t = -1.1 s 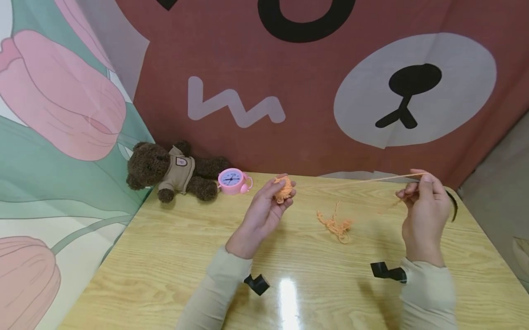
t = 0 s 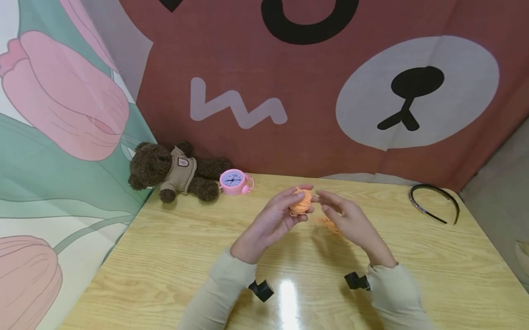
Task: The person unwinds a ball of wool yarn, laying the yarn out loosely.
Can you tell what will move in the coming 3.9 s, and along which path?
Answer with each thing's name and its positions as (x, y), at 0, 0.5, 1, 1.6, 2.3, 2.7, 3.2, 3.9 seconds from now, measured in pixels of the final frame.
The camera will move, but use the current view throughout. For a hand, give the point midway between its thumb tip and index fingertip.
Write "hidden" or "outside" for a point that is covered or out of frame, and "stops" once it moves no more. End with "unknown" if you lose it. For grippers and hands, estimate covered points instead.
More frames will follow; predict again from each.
orange ball of wool yarn: (301, 202) (298, 206) (296, 196) (284, 189) (301, 200) (301, 202) (288, 194) (302, 201)
left hand: (311, 190) (314, 193) (307, 190) (288, 179) (308, 190) (312, 196) (297, 183) (309, 191)
right hand: (322, 198) (350, 192) (386, 180) (395, 180) (323, 217) (376, 189) (430, 176) (341, 194)

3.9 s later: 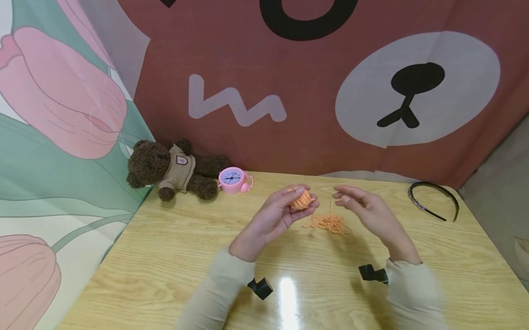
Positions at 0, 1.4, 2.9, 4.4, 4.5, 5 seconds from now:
orange ball of wool yarn: (301, 199) (291, 191) (291, 190) (288, 185) stops
left hand: (309, 189) (294, 182) (295, 183) (288, 176) stops
right hand: (340, 192) (394, 176) (422, 176) (393, 177) (404, 176) (442, 177)

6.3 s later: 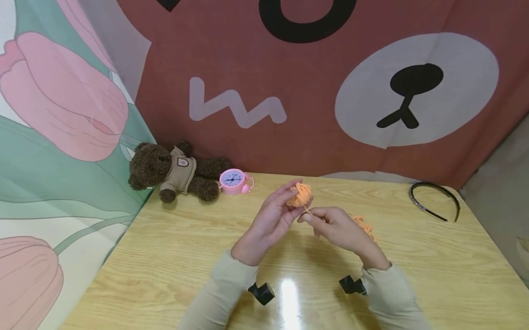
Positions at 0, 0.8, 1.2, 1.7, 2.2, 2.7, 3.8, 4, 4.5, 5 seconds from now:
orange ball of wool yarn: (301, 195) (293, 192) (290, 190) (283, 187) (290, 194) (285, 192) (284, 188) (285, 189) (290, 198) (281, 199)
left hand: (302, 185) (295, 185) (292, 181) (288, 180) (301, 184) (296, 182) (295, 185) (297, 186) (302, 194) (290, 195)
right hand: (307, 219) (358, 185) (398, 177) (408, 177) (329, 191) (327, 201) (385, 178) (361, 181) (309, 224) (359, 194)

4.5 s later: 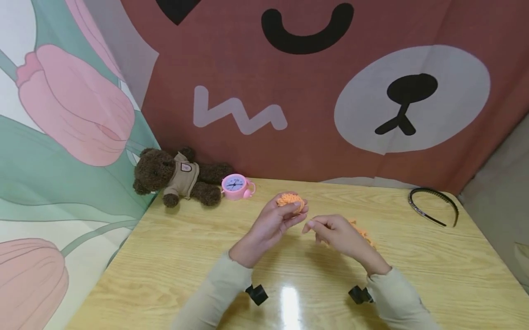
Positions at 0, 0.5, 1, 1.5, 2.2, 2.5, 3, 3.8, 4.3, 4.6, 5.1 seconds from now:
orange ball of wool yarn: (290, 203) (281, 204) (273, 201) (297, 212) (289, 211) (278, 208) (264, 201) (267, 203) (299, 212) (292, 211) (275, 204)
left hand: (302, 199) (291, 200) (282, 196) (308, 207) (301, 206) (289, 203) (272, 195) (274, 196) (308, 206) (303, 205) (285, 198)
right hand: (309, 228) (358, 199) (398, 196) (337, 213) (335, 224) (371, 209) (404, 204) (402, 205) (307, 232) (326, 224) (369, 213)

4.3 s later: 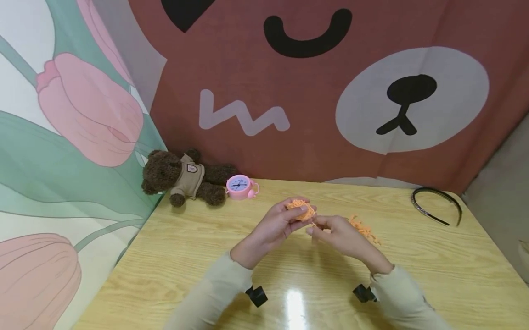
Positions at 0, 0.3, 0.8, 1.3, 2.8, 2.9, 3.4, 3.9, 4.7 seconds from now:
orange ball of wool yarn: (301, 210) (295, 209) (278, 203) (271, 199) (290, 207) (289, 207) (285, 205) (273, 207) (278, 209)
left hand: (309, 204) (305, 204) (287, 197) (280, 193) (299, 201) (297, 200) (290, 198) (277, 192) (288, 200)
right hand: (309, 230) (328, 222) (371, 211) (415, 200) (352, 208) (359, 207) (393, 206) (389, 207) (401, 211)

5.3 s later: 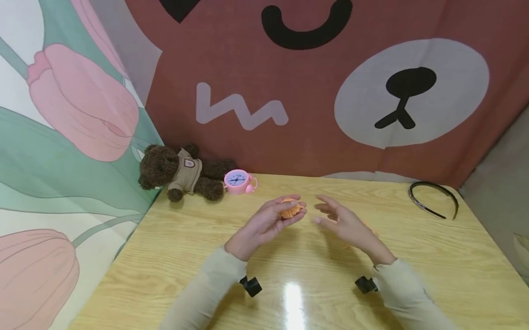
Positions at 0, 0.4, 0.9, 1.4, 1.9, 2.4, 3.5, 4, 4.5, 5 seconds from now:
orange ball of wool yarn: (289, 208) (277, 207) (274, 205) (267, 202) (274, 204) (295, 212) (282, 209) (276, 204) (283, 207) (295, 214)
left hand: (301, 200) (288, 197) (279, 194) (273, 192) (284, 196) (309, 206) (290, 202) (282, 196) (291, 201) (309, 210)
right hand: (318, 208) (328, 214) (387, 190) (411, 186) (380, 205) (313, 213) (391, 187) (447, 186) (404, 196) (331, 209)

